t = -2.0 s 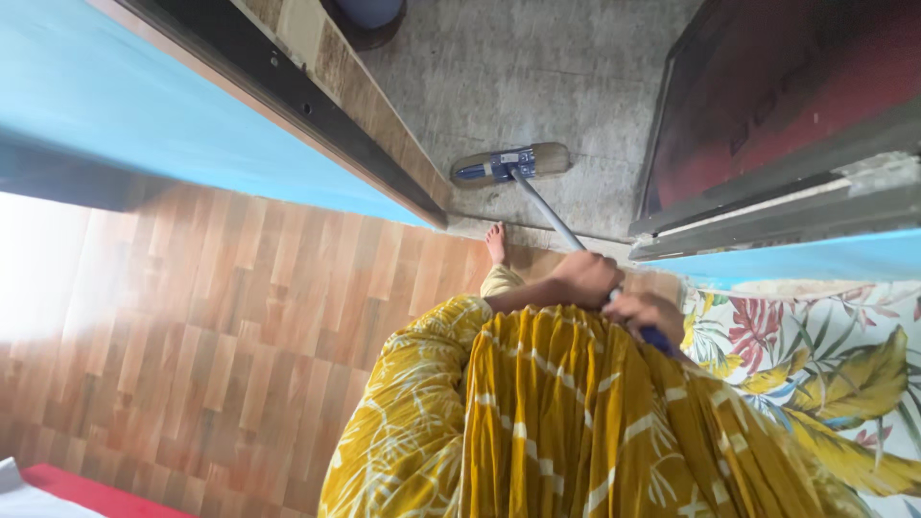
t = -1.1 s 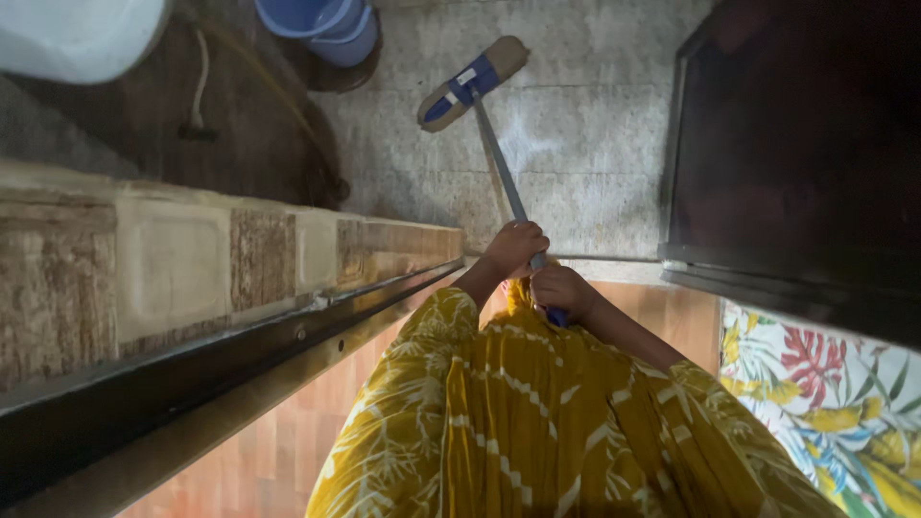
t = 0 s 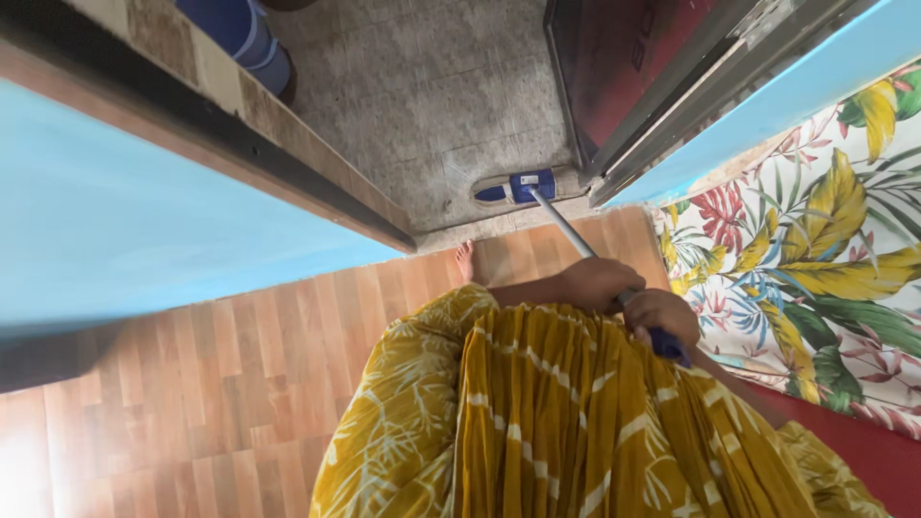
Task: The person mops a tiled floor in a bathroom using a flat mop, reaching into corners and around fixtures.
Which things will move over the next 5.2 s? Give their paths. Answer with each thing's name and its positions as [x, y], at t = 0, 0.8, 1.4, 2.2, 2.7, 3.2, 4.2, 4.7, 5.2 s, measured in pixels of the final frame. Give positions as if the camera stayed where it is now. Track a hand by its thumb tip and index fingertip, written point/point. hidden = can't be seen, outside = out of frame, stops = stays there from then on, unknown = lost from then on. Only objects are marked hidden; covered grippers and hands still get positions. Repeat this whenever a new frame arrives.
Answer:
blue flat mop with gray handle: [564, 227] [527, 102] [569, 198] [534, 72] [488, 5] [528, 141] outside [437, 13] [488, 105]
left hand: [623, 308]/[633, 295] [617, 157]/[632, 140] [671, 318]/[675, 310] [594, 190]/[600, 189] [532, 107]/[541, 97] [583, 209]/[588, 201] [470, 102]/[474, 92] [509, 124]/[508, 104] [562, 189]/[558, 172]
right hand: [633, 316]/[637, 321] [637, 100]/[650, 98] [735, 349]/[738, 329] [639, 178]/[640, 154] [559, 100]/[553, 113] [630, 252]/[627, 240] [461, 92]/[455, 78] [506, 140]/[507, 116] [563, 207]/[555, 199]

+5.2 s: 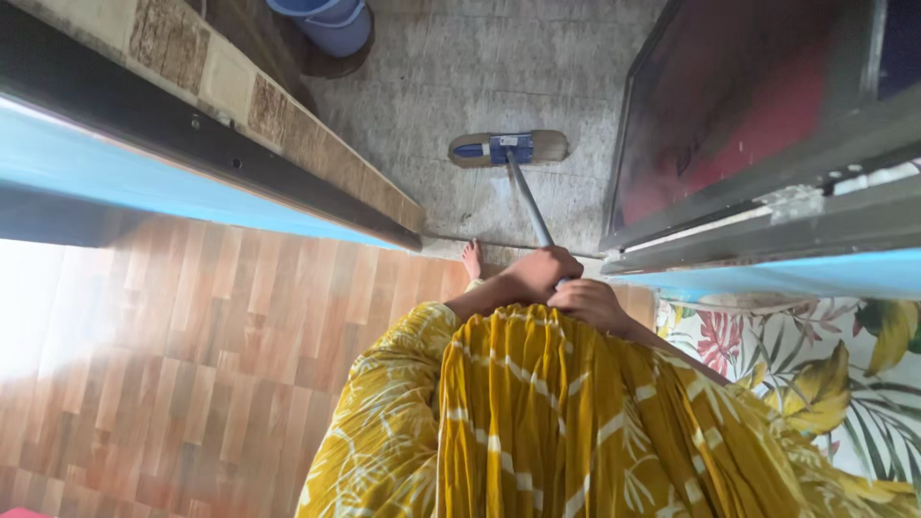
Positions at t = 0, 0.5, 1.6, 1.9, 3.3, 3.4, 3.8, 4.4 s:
blue flat mop with gray handle: [528, 199] [508, 95] [517, 163] [502, 142] [501, 160] [506, 185] [514, 185] [505, 70]
left hand: [565, 298]/[567, 281] [542, 198]/[545, 188] [582, 234]/[580, 223] [576, 236]/[571, 220] [560, 262]/[567, 245] [562, 284]/[567, 271] [555, 290]/[560, 281] [511, 195]/[523, 182]
right hand: [559, 313]/[554, 304] [531, 237]/[528, 228] [590, 269]/[591, 250] [580, 270]/[584, 255] [568, 295]/[556, 272] [580, 320]/[561, 291] [543, 303]/[540, 291] [493, 211]/[503, 198]

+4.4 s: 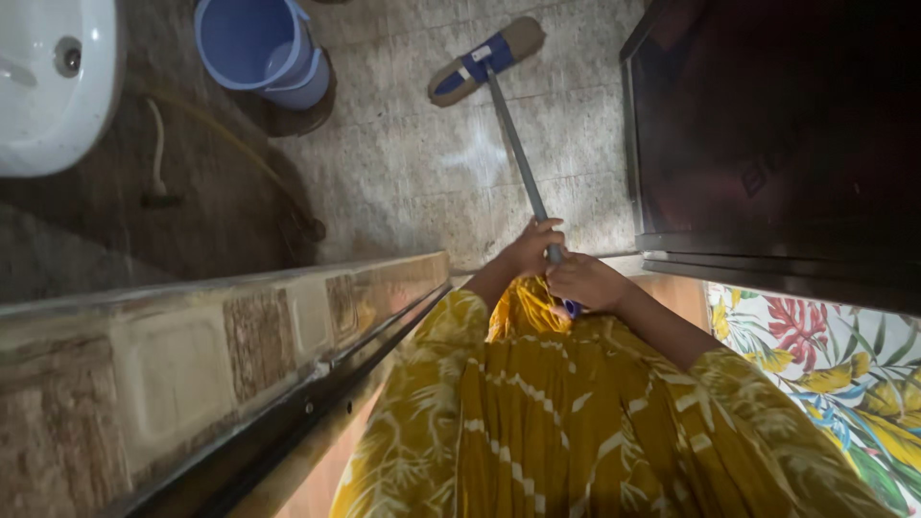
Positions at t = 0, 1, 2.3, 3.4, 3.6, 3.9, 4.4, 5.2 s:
blue flat mop with gray handle: [518, 152] [661, 342] [623, 210] [523, 149] [502, 108] [505, 130] [596, 273] [526, 218]
left hand: [554, 268]/[564, 252] [704, 457]/[709, 444] [649, 278]/[640, 273] [584, 238]/[575, 233] [555, 214]/[549, 197] [565, 227]/[556, 213] [664, 318]/[653, 304] [621, 302]/[613, 293]
right hand: [555, 313]/[563, 296] outside/[732, 517] [658, 348]/[663, 333] [583, 289]/[590, 282] [561, 249]/[559, 234] [573, 279]/[571, 268] [713, 392]/[714, 385] [631, 342]/[635, 338]

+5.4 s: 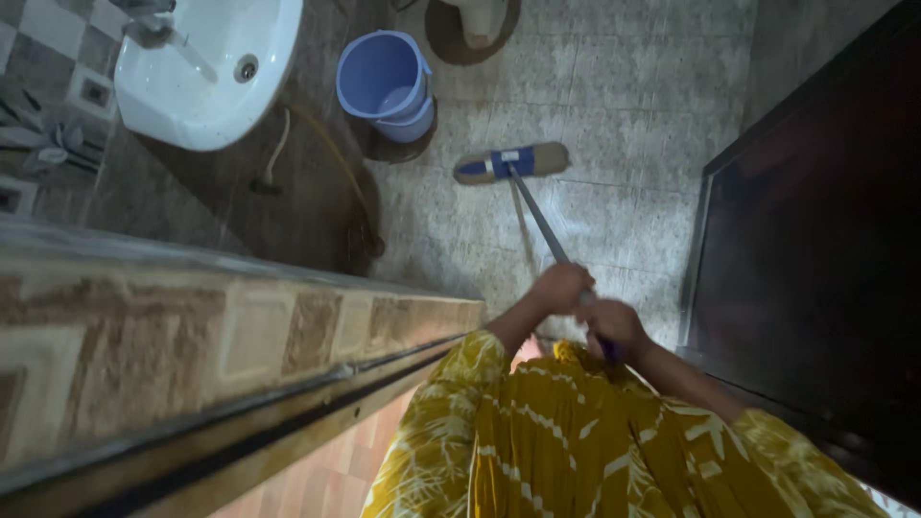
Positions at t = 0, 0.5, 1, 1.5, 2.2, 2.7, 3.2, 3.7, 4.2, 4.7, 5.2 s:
blue flat mop with gray handle: [543, 224] [525, 231] [582, 351] [541, 289] [510, 223] [585, 377] [617, 392] [628, 241] [625, 229] [642, 383] [614, 352]
left hand: [587, 309]/[589, 290] [565, 312]/[568, 291] [645, 405]/[633, 387] [595, 372]/[604, 349] [551, 287]/[551, 267] [620, 458]/[628, 434] [625, 491]/[641, 481] [633, 335]/[645, 320] [623, 311]/[623, 302] [670, 449]/[669, 435] [659, 449]/[647, 439]
right hand: [589, 331]/[589, 325] [581, 357]/[574, 347] [668, 465]/[676, 462] [615, 419]/[614, 409] [541, 319]/[550, 322] [619, 517]/outside outside [632, 366]/[636, 362] [610, 348]/[618, 334] outside [663, 507]/[665, 490]

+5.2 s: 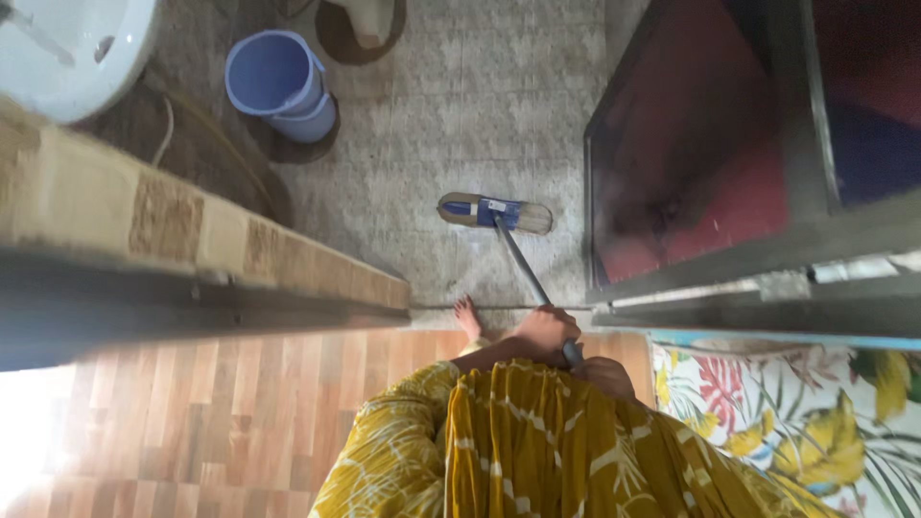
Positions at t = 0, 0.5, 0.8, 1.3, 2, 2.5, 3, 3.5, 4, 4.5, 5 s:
blue flat mop with gray handle: [524, 266] [478, 121] [484, 139] [534, 262] [480, 194] [452, 123] [495, 233] [510, 263] [464, 164] [449, 141] [498, 249]
left hand: [576, 349]/[565, 344] [502, 215]/[503, 204] [509, 231]/[515, 222] [577, 332]/[572, 318] [537, 273]/[531, 268] [494, 212]/[495, 205] [535, 288]/[535, 279] [559, 331]/[558, 322] [503, 251]/[508, 237] [485, 241]/[488, 215] [554, 301]/[546, 288]
right hand: [584, 399]/[584, 384] [497, 242]/[503, 234] [516, 273]/[506, 262] [605, 377]/[599, 370] [549, 311]/[548, 309] [491, 234]/[500, 231] [546, 340]/[556, 333] [570, 363]/[564, 355] [503, 275]/[509, 272] [481, 268]/[481, 258] [552, 343]/[557, 337]

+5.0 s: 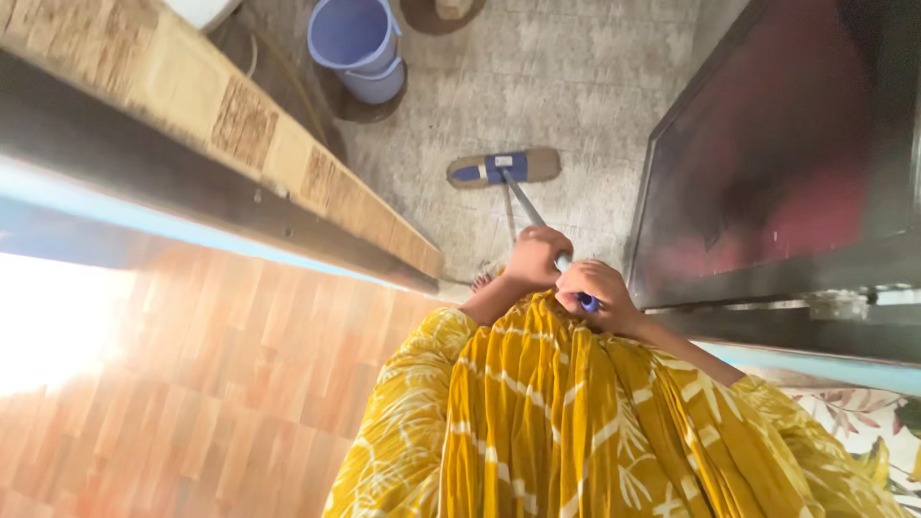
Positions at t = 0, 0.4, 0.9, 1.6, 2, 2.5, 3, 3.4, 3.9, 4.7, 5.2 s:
blue flat mop with gray handle: [527, 206] [526, 235] [479, 99] [497, 144] [545, 253] [572, 271] [572, 137] [582, 136] [621, 305] [605, 216] [607, 138]
left hand: [571, 270]/[567, 257] [585, 316]/[585, 305] [519, 192]/[521, 179] [525, 216]/[531, 205] [584, 342]/[589, 328] [584, 379]/[605, 360] [564, 236]/[570, 229] [569, 253]/[577, 251] [642, 394]/[665, 382] [609, 325]/[618, 315] [579, 257]/[582, 245]
right hand: [560, 299]/[566, 294] [561, 335]/[567, 328] [491, 182]/[500, 179] [513, 227]/[521, 227] [566, 352]/[568, 351] [567, 373]/[576, 374] [544, 238]/[550, 236] [558, 270]/[565, 265] [625, 411]/[634, 410] [602, 336]/[613, 329] [572, 276]/[567, 264]

